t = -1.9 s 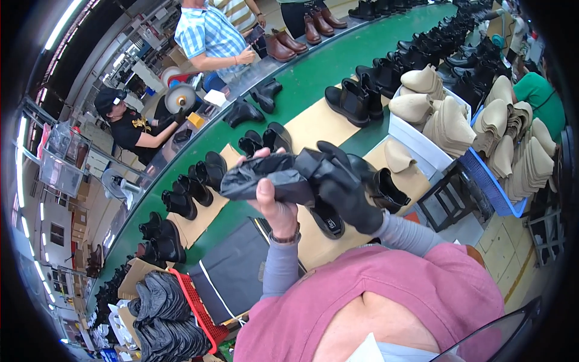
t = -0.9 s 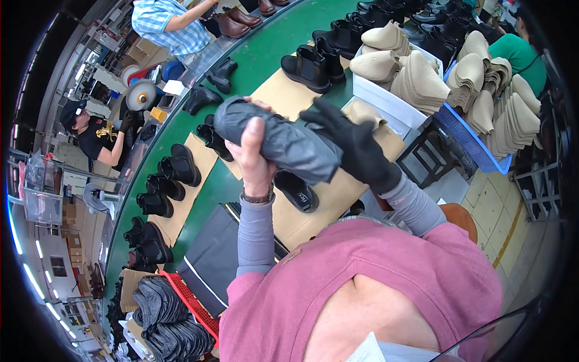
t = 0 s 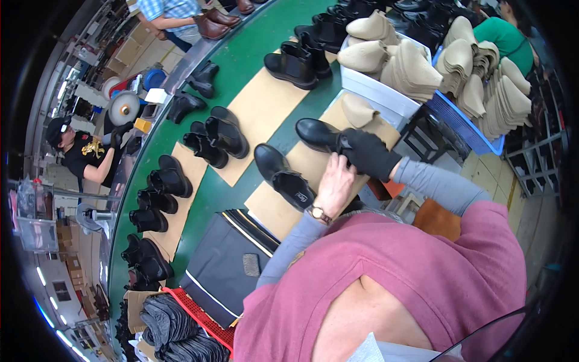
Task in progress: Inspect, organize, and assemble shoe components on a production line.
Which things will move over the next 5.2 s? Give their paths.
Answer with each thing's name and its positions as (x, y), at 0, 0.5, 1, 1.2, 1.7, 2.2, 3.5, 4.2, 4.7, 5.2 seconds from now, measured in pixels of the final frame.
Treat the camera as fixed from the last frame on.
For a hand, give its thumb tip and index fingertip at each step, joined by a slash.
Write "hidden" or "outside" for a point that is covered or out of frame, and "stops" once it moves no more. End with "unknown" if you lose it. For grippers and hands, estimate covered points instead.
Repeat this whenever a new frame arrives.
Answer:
black ankle boot: (324, 137) (323, 133) (182, 212) (197, 250) (184, 216) (259, 189) (322, 137) (239, 81) stops
black ankle boot: (283, 177) (283, 177) (283, 177) (283, 177) (283, 177) (283, 177) (281, 153) (224, 99) stops
tan cardboard sheet: (246, 122) (246, 122) (246, 122) (246, 122) (246, 122) (246, 122) (243, 134) (254, 139) (254, 138) (243, 126)
left hand: (348, 177)/(348, 169) (323, 167)/(306, 139) (206, 295)/(131, 247) (250, 337)/(177, 343) (169, 293)/(105, 221) (215, 263)/(149, 198) (241, 170)/(244, 170) (246, 161)/(255, 165) (240, 164)/(252, 167) (229, 152)/(245, 154)
right hand: (345, 148)/(345, 141) (335, 151)/(330, 139) unknown

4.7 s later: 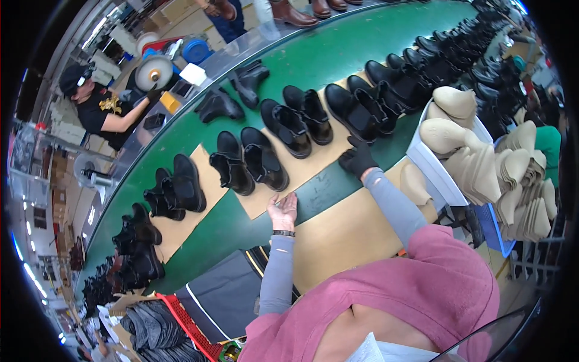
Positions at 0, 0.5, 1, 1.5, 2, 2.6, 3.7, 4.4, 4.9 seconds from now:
black ankle boot: (351, 111) (351, 111) (357, 116) (336, 239) (339, 251) (337, 245) (324, 238) stops
black ankle boot: (375, 104) (375, 104) (376, 96) (362, 206) (364, 231) (364, 225) (361, 237) stops
tan cardboard sheet: (296, 166) (289, 149) (282, 147) stops
beige molded shoe insert: hidden hidden hidden hidden hidden hidden (533, 184) (524, 172) (527, 175)
left hand: (275, 193)/(284, 195) (265, 174)/(280, 178) (264, 207)/(268, 203) (312, 236)/(312, 220) (342, 244)/(337, 243) (338, 231)/(337, 238) (517, 191)/(517, 188) (514, 177)/(511, 172) (515, 188)/(516, 182)
right hand: (351, 138)/(352, 145) (340, 122)/(344, 131) (381, 129)/(386, 117) (363, 262)/(370, 260) (371, 243)/(369, 232) (364, 225)/(364, 221) (516, 230)/(517, 226) (511, 226)/(512, 222) (510, 226)/(513, 222)

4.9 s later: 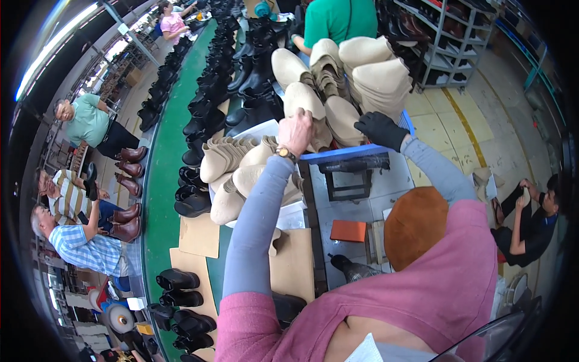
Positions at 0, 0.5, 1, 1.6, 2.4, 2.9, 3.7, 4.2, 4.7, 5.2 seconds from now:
beige molded shoe insert: (303, 100) (289, 75) (254, 86) (143, 247) outside outside outside hidden hidden hidden
beige molded shoe insert: (344, 118) (341, 117) (339, 116) (313, 124) (251, 265) stops
black tissue paper sheet: outside outside outside outside outside outside outside outside outside (207, 360)
left hand: (311, 124)/(305, 121) (258, 93)/(263, 92) (220, 111)/(224, 106) (142, 267)/(138, 256) outside outside outside outside outside outside
right hand: (365, 129)/(361, 125) (366, 127)/(360, 123) (357, 117)/(355, 115) (338, 129)/(329, 118) outside outside outside outside outside outside

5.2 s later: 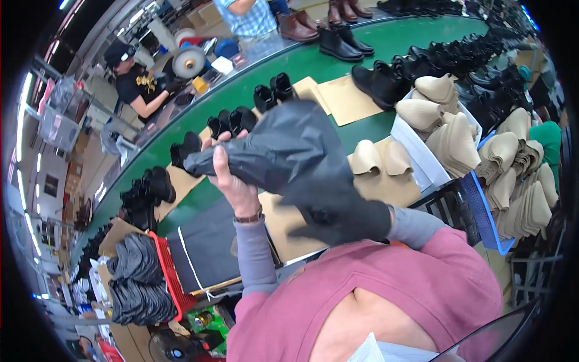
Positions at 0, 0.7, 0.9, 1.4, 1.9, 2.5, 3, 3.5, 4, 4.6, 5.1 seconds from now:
black ankle boot: (301, 191) (301, 191) (301, 191) (312, 214) (299, 210) (261, 222) (260, 214) (261, 212) (296, 189) stops
beige molded shoe insert: (365, 157) (365, 157) (365, 157) (365, 157) (365, 157) (365, 157) (365, 157) (365, 157) (365, 157) (361, 138) (159, 258)
black tissue paper sheet: (276, 149) (251, 178) (253, 170) (331, 212) hidden hidden hidden hidden hidden hidden hidden
left hand: (218, 152)/(212, 138) (255, 174)/(246, 155) (227, 152)/(238, 148) (312, 193)/(313, 186) (321, 231)/(319, 220) (180, 258)/(192, 191) (177, 276)/(168, 187) (180, 223)/(203, 155) (287, 185)/(290, 178) (276, 184)/(275, 176) (176, 264)/(167, 259)
right hand: (293, 227)/(281, 197) (264, 207)/(254, 182) (290, 188)/(318, 134) (336, 232)/(347, 214) (322, 242)/(324, 234) (287, 240)/(280, 220) (284, 239)/(269, 216) (311, 238)/(294, 212) (310, 202)/(302, 192) (377, 157)/(369, 141) (242, 273)/(233, 268)

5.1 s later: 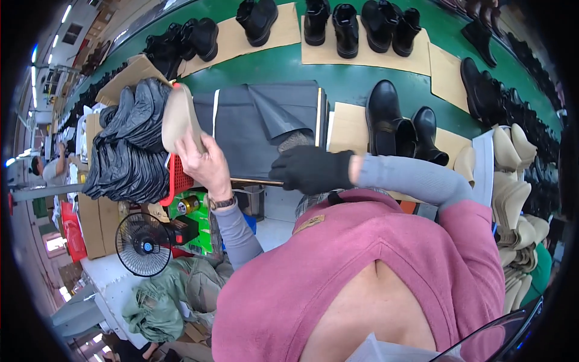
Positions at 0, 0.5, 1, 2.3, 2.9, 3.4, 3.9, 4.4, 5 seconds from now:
beige molded shoe insert: (180, 119) (252, 124) (257, 123) hidden hidden hidden hidden hidden hidden
small gray block: (295, 143) (285, 155) (283, 147) hidden (371, 193) (371, 193) hidden hidden hidden
black tissue paper sheet: (258, 129) (275, 113) (280, 121) (256, 80) (383, 97) (419, 84) (398, 75) (427, 103) (464, 113)
left hand: (206, 137)/(196, 126) (258, 149)/(261, 132) (270, 155)/(265, 139) (245, 93)/(244, 89) (391, 98)/(369, 29) (456, 161)/(427, 25) (355, 20)/outside (435, 95)/(425, 35) (465, 83)/(451, 54)
right hand: (289, 182)/(279, 170) (294, 150)/(285, 144) (294, 149)/(282, 143) (246, 145)/(250, 103) (390, 136)/(391, 102) (413, 133)/(422, 97) (400, 118)/(396, 91) (440, 115)/(420, 84) (462, 139)/(482, 127)

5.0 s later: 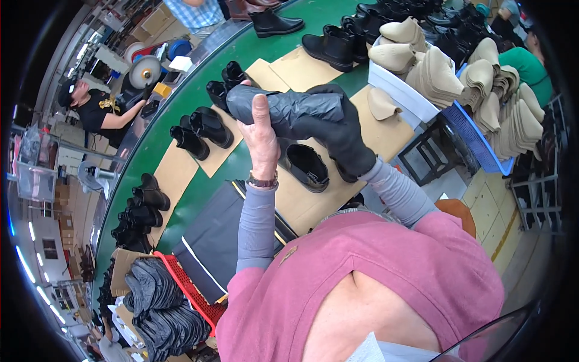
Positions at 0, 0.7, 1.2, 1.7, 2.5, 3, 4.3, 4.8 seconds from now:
black ankle boot: (345, 170) (337, 134) (338, 129) (339, 129) (341, 132) (279, 151) (259, 166) (305, 123)
black tissue paper sheet: (285, 110) (380, 127) (359, 133) hidden hidden hidden hidden hidden
left hand: (257, 98)/(248, 82) (363, 160)/(362, 152) (359, 172)/(362, 162) (361, 177)/(363, 166) (364, 177)/(365, 166) (255, 208)/(198, 106) (174, 249)/(108, 154) (255, 125)/(221, 87)
right hand: (302, 126)/(313, 93) (406, 107)/(396, 110) (357, 143)/(358, 136) (361, 145)/(363, 136) (363, 152)/(363, 150) (319, 161)/(311, 143) (305, 191)/(281, 175) (334, 148)/(328, 123)

